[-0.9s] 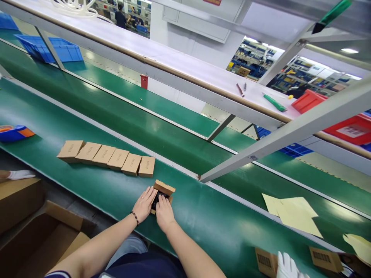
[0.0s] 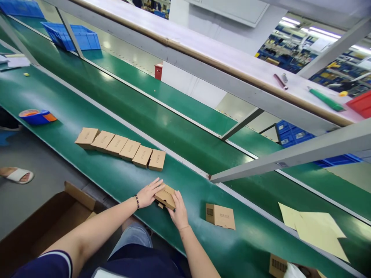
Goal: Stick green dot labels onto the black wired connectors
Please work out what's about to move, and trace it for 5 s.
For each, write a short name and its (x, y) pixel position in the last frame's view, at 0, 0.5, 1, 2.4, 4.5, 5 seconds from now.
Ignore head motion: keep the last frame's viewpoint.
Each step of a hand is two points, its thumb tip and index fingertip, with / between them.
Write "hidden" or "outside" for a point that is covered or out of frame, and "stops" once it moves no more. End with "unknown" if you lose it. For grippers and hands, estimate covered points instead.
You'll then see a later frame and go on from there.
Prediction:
small brown cardboard box: (166, 197) (167, 196) (168, 198) (169, 196) (155, 156) (153, 159)
right hand: (170, 207)/(173, 195) (169, 207)/(168, 196) (167, 211)/(164, 200) (162, 207)/(160, 203) (153, 163)/(164, 155) (218, 221)/(224, 204)

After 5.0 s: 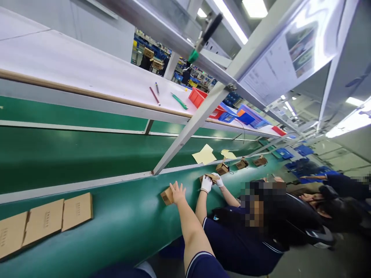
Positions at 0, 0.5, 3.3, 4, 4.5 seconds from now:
small brown cardboard box: (169, 195) (143, 189) (100, 194) stops
small brown cardboard box: (206, 179) (206, 179) (153, 189) (117, 209) (119, 213)
black wired adapter: hidden hidden (164, 188) (116, 214) (114, 219)
right hand: (172, 198)/(169, 184) (140, 202)/(152, 186) (144, 210)/(149, 193) (121, 224)/(129, 207) (123, 226)/(124, 208)

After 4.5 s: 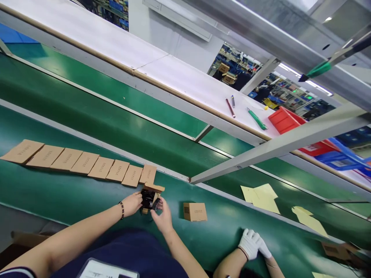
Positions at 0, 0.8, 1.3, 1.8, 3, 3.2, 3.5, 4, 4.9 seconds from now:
small brown cardboard box: (151, 198) (150, 201) (146, 206) (148, 205) (145, 206) (145, 205) (145, 204) (146, 203) (145, 200)
black wired adapter: (150, 200) (146, 206) (141, 212) (140, 216) (139, 212) (137, 211) (138, 209) (139, 211) (141, 210)
left hand: (141, 203)/(143, 204) (148, 199)/(149, 199) (131, 208)/(136, 208) (135, 214)/(139, 213) (127, 221)/(131, 221) (123, 220)/(126, 221) (123, 221)/(127, 221) (136, 212)/(136, 211) (135, 209)/(144, 203)
right hand: (153, 210)/(159, 197) (152, 210)/(152, 198) (152, 218)/(152, 205) (145, 216)/(149, 206) (145, 212)/(145, 211) unknown

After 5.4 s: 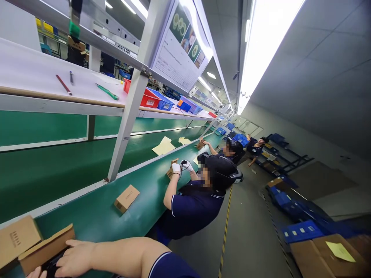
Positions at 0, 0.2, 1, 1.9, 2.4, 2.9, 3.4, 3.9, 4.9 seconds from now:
small brown cardboard box: (49, 253) (51, 252) (62, 259) (63, 262) (69, 255) (70, 255) (69, 254) (61, 268) (82, 213)
small brown cardboard box: (126, 198) (126, 198) (126, 198) (126, 198) (126, 198) (126, 198) (126, 198) (126, 198) (105, 203)
black wired adapter: (52, 265) (57, 262) (61, 267) hidden hidden hidden hidden hidden hidden
right hand: (68, 272)/(66, 277) (67, 269)/(70, 277) (79, 250)/(77, 233) (78, 266)/(62, 255) (76, 271)/(58, 276) (66, 276)/(59, 277) (67, 271)/(60, 261) outside/(57, 254) (101, 207)/(112, 190)

